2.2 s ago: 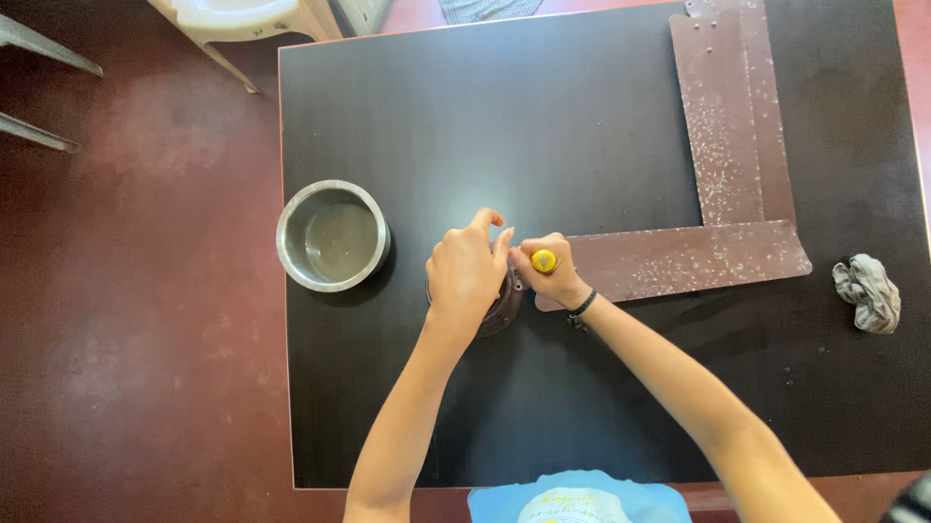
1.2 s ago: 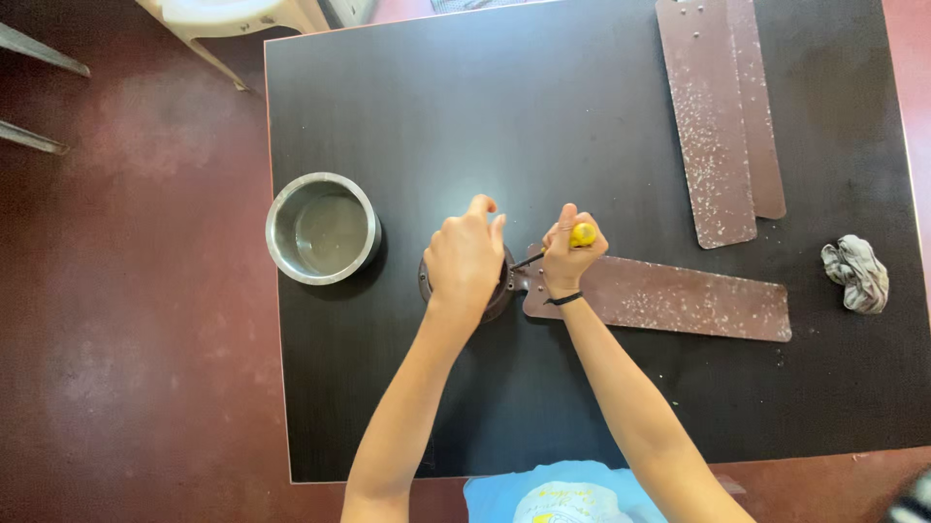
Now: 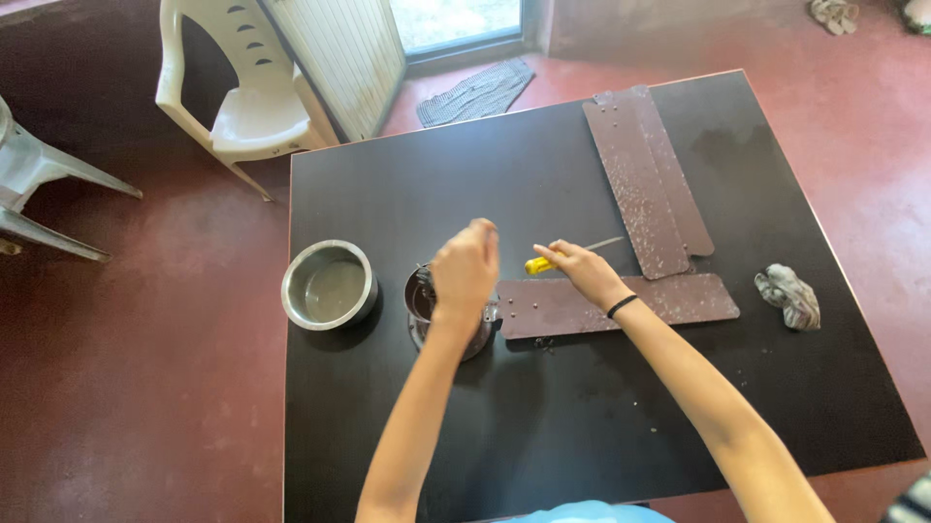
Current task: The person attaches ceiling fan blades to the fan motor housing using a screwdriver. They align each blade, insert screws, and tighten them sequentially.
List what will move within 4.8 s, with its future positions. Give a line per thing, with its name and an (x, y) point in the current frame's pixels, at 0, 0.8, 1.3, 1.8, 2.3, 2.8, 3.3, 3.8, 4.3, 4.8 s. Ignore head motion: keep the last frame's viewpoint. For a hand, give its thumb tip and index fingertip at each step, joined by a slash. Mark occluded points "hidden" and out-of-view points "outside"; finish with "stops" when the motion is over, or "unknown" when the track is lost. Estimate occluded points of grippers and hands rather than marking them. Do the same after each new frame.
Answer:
brown speckled fan blade: (617, 305) (617, 305) (612, 296) (612, 297) (612, 282) (606, 272) stops
left hand: (494, 233)/(487, 230) (531, 278)/(528, 276) (553, 347)/(543, 279) (550, 344)/(548, 274) (553, 336)/(545, 266) (556, 320)/(545, 269) (511, 333)/(508, 333) (518, 353)/(516, 348) (532, 345)/(535, 347) (500, 346)/(505, 346)
right hand: (562, 264)/(535, 243) (549, 267)/(538, 257) (591, 278)/(594, 261) (620, 333)/(598, 265) (622, 318)/(596, 249) (602, 302)/(580, 248) (538, 336)/(538, 333) (546, 341)/(547, 337) (540, 345)/(541, 343) (535, 365)/(535, 360)

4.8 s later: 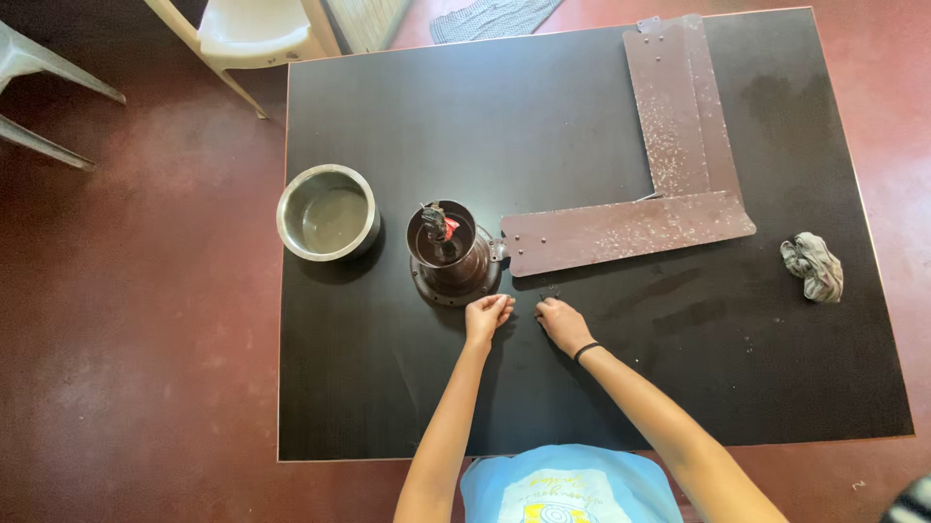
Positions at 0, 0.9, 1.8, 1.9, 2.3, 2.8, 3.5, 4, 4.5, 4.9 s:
brown speckled fan blade: (626, 231) (626, 231) (625, 223) (623, 221) (622, 216) (620, 217) (619, 216) (619, 219) (615, 193) (619, 209)
left hand: (504, 296)/(508, 296) (490, 272)/(497, 283) (461, 256)/(453, 248) (461, 255)/(453, 251) (458, 258)/(452, 253) (494, 281)/(421, 266) (487, 282)/(418, 266) (486, 282)/(419, 261) stops
right hand: (538, 317)/(538, 312) (520, 267)/(521, 270) (548, 266)/(548, 269) (547, 264)/(547, 268) (549, 260)/(549, 264) (551, 264)/(548, 266) (532, 258)/(536, 269) (533, 259)/(534, 267) (542, 251)/(549, 261) (538, 258)/(544, 268)

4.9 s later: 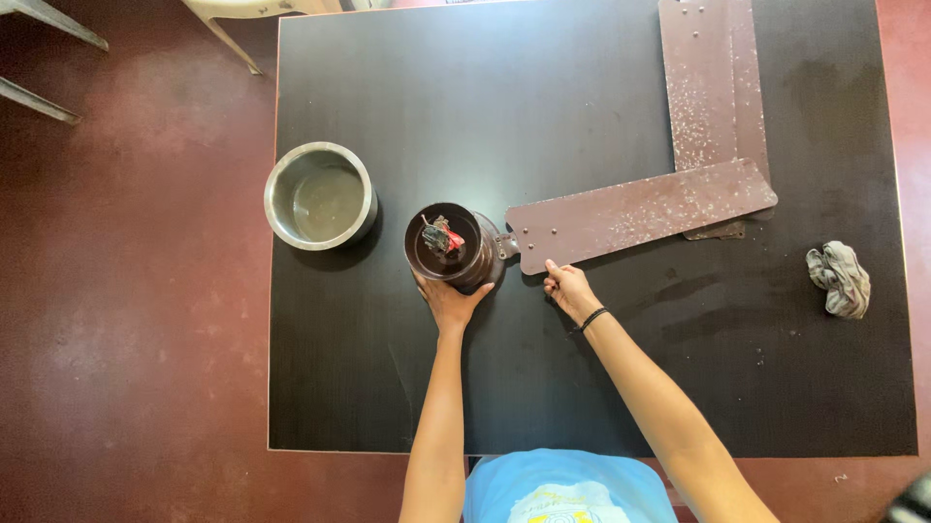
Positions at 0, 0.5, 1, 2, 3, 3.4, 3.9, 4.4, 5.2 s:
brown speckled fan blade: (640, 214) (641, 230) (642, 232) (643, 239) stops
small metal screw: hidden hidden hidden hidden (551, 279) (519, 264) (503, 252) stops
left hand: (493, 285)/(424, 253) (492, 286)/(425, 256) (492, 286)/(419, 261) (493, 294)/(416, 264) (543, 273)/(557, 272) (514, 287)/(517, 285) stops
right hand: (548, 259)/(553, 271) (544, 264)/(547, 275) (543, 266)/(545, 277) (544, 269)/(543, 283) (560, 285)/(563, 280) (525, 267)/(525, 262) (508, 257)/(507, 253) (509, 252)/(508, 250) (510, 261)/(508, 257)

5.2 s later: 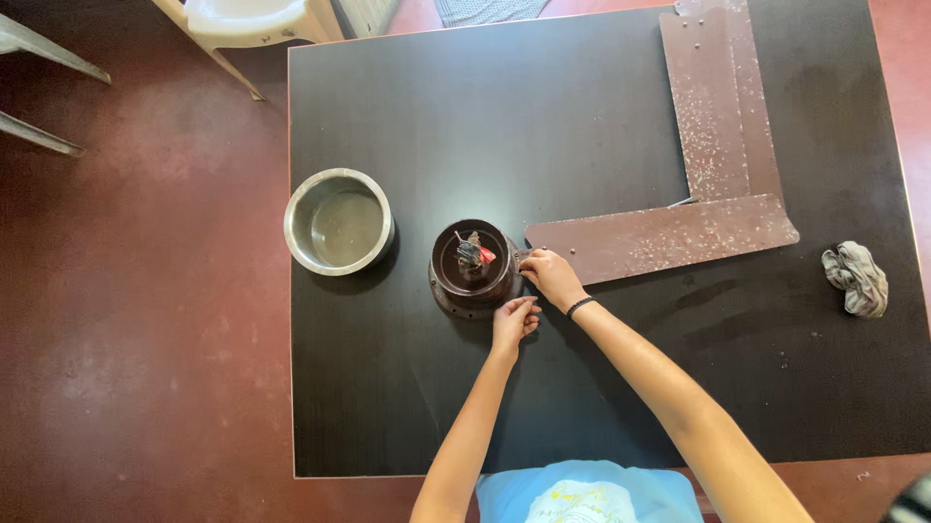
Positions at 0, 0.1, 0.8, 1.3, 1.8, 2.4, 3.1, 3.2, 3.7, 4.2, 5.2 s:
small metal screw: hidden hidden hidden (535, 301) (526, 275) stops
left hand: (529, 302)/(535, 299) (528, 303)/(534, 299) (531, 303)/(536, 296) (548, 299)/(529, 300) (543, 312)/(540, 305) (542, 308)/(540, 302) stops
right hand: (525, 272)/(522, 268) (524, 272)/(522, 268) (527, 272)/(525, 266) (549, 300)/(538, 292) (535, 277)/(530, 270) (528, 276)/(522, 269) (527, 276)/(523, 273) stops

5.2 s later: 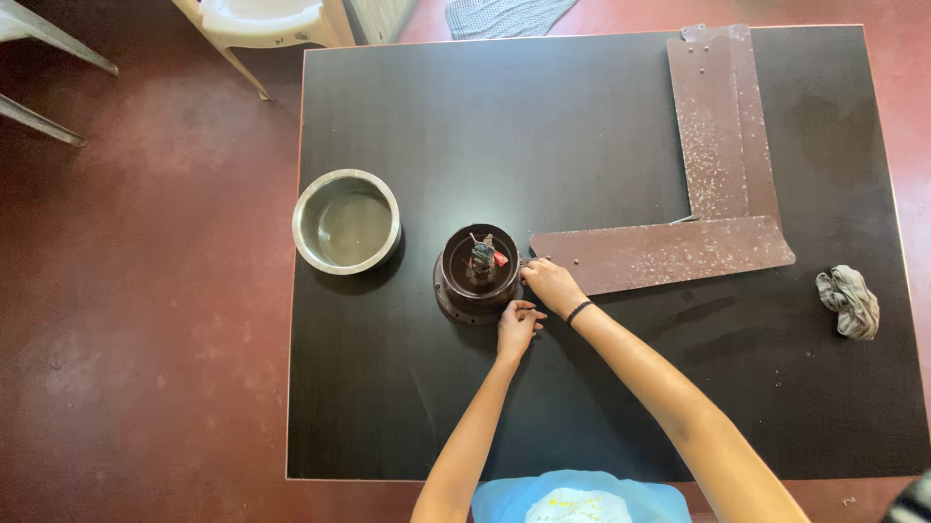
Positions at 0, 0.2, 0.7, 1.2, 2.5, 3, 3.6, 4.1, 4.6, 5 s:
yellow-handled screwdriver: hidden hidden hidden hidden (638, 232) (634, 211) (615, 230) (575, 254) (550, 263) (546, 266)
left hand: (533, 311)/(533, 307) (534, 310)/(533, 306) (530, 309)/(531, 305) (549, 305)/(550, 302) (632, 245)/(623, 229) (627, 232)/(616, 217) (619, 237)/(614, 228) (564, 267)/(563, 254) (537, 274)/(537, 255) (518, 278)/(527, 262)
right hand: (530, 281)/(526, 280) (530, 282)/(521, 278) (528, 282)/(528, 275) (601, 268)/(598, 263) (664, 224)/(655, 225) (690, 213)/(679, 205) (652, 241)/(654, 218) (580, 258)/(583, 235) (559, 271)/(555, 250) (559, 272)/(551, 254)

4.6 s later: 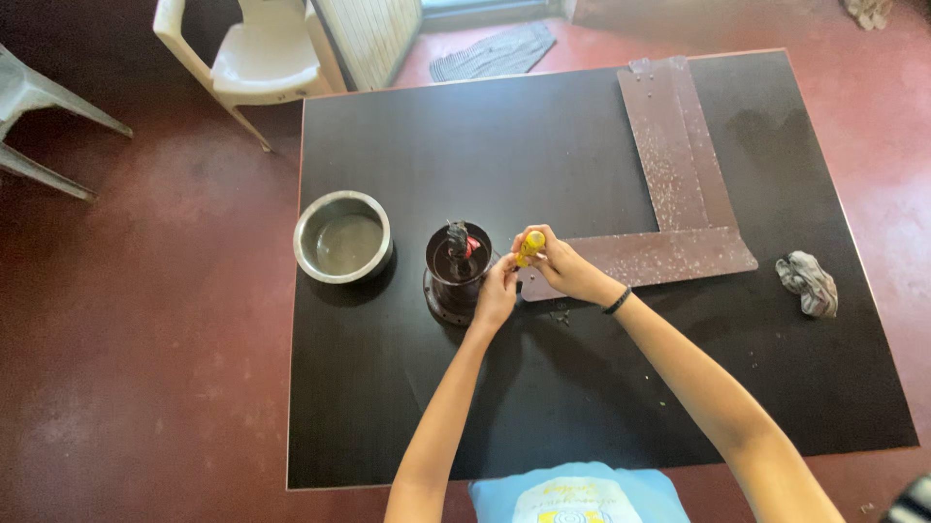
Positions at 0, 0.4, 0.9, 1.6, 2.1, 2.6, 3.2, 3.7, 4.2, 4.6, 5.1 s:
left hand: (516, 270)/(514, 253) (499, 276)/(507, 261) (519, 280)/(513, 256) (529, 254)/(528, 243) (534, 249)/(535, 234) (527, 244)/(532, 231) stops

